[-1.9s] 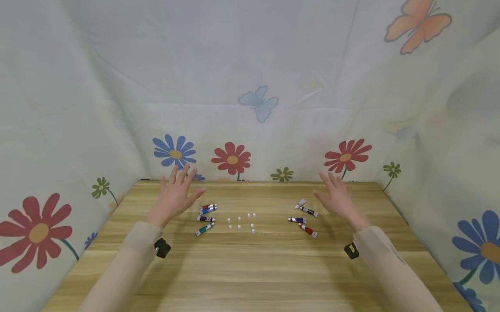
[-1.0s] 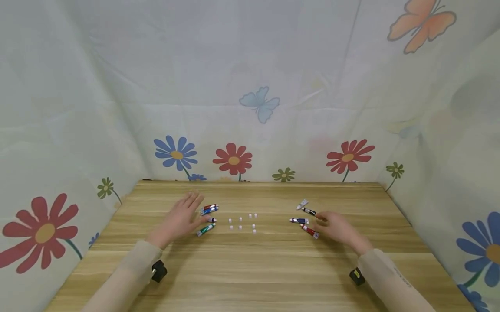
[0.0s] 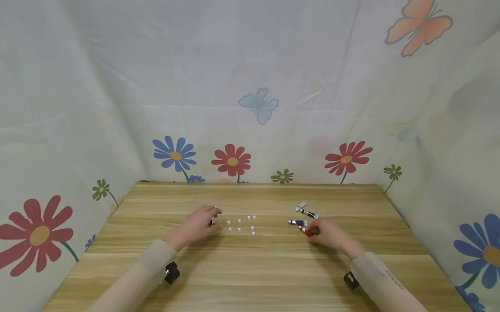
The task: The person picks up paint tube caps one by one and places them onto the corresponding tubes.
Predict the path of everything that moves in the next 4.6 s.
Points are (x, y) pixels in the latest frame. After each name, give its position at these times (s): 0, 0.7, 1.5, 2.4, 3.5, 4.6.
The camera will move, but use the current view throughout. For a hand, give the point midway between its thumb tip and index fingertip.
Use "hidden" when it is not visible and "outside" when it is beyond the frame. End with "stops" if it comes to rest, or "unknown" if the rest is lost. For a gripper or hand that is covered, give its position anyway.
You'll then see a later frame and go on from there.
red paint tube: (308, 232) (305, 233) (304, 232) (311, 213) (294, 195) (271, 202)
small white cap: (230, 229) (230, 229) (230, 230) hidden (231, 187) (256, 197)
left hand: (218, 218) (226, 226) (227, 229) (221, 217) (229, 189) (253, 198)
right hand: (301, 234) (299, 234) (299, 234) (304, 216) (288, 199) (266, 205)

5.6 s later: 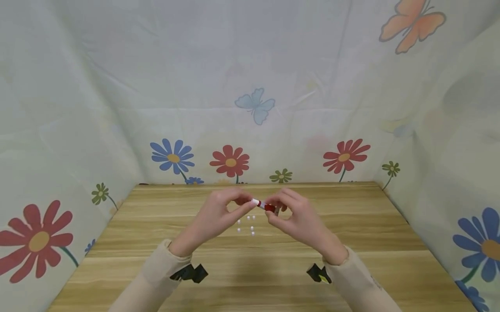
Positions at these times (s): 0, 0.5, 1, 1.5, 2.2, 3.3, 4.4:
small white cap: (255, 201) (255, 204) (252, 206) (252, 208) (257, 210) (255, 212) (250, 209)
left hand: (252, 205) (251, 206) (245, 208) (249, 210) (249, 213) (249, 214) (245, 210)

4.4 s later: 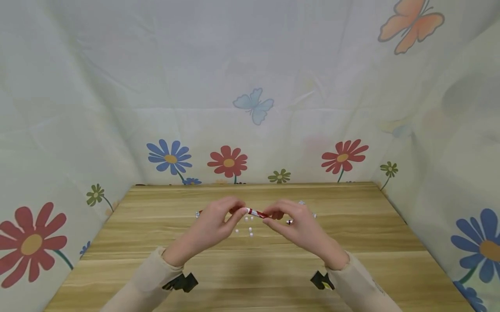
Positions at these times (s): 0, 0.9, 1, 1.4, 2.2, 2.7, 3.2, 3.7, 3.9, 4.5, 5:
red paint tube: (260, 214) (256, 222) (256, 225) (259, 231) (266, 200) (268, 194) (267, 198) stops
small white cap: (248, 211) (247, 214) (248, 216) (252, 222) (258, 199) (259, 194) (258, 199) stops
left hand: (244, 212) (244, 214) (244, 215) (248, 219) (251, 198) (253, 193) (252, 197) (253, 199) (253, 199) (251, 198) (231, 190)
right hand: (258, 217) (254, 223) (253, 226) (255, 230) (265, 196) (268, 191) (267, 195) (268, 196) (268, 196) (268, 196) (280, 189)

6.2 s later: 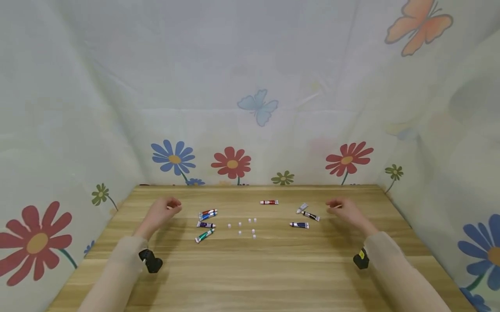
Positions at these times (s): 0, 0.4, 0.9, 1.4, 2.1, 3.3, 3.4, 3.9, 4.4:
dark blue paint tube: (299, 224) (299, 224) (299, 224) (298, 226) (297, 227) (297, 196) (294, 196) (280, 206) (269, 215)
small white cap: (229, 225) (229, 225) (229, 225) (229, 225) (230, 225) (225, 205) (229, 204) (244, 198) (251, 208)
left hand: (179, 205) (190, 210) (212, 213) (224, 220) (228, 223) (222, 204) (226, 203) (242, 198) (248, 208)
right hand: (319, 204) (310, 206) (298, 216) (291, 226) (291, 227) (290, 198) (288, 198) (274, 208) (262, 216)

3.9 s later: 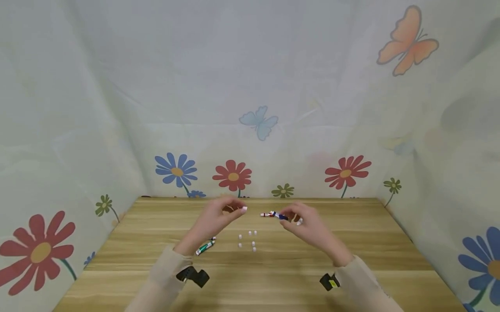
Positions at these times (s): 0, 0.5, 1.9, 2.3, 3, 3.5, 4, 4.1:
dark blue paint tube: (280, 216) (268, 224) (267, 233) (267, 233) (258, 223) (257, 227) (261, 229) (261, 229)
small white cap: (245, 208) (251, 218) (256, 233) (256, 232) (243, 221) (243, 224) (246, 227) (248, 227)
left hand: (242, 208) (248, 218) (255, 232) (254, 231) (242, 220) (243, 224) (246, 226) (247, 227)
right hand: (274, 218) (262, 226) (262, 232) (263, 233) (265, 226) (261, 230) (264, 229) (266, 228)

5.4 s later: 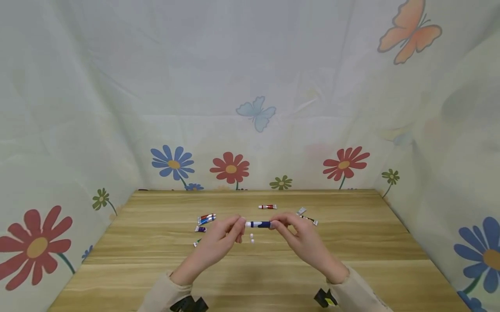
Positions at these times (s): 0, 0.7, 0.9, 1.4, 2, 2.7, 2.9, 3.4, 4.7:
small white cap: (248, 224) (249, 222) (249, 222) (250, 223) (251, 225) (251, 222) (250, 220) (250, 224) (258, 221)
left hand: (241, 227) (246, 223) (247, 224) (247, 223) (249, 224) (250, 221) (248, 220) (248, 223) (255, 219)

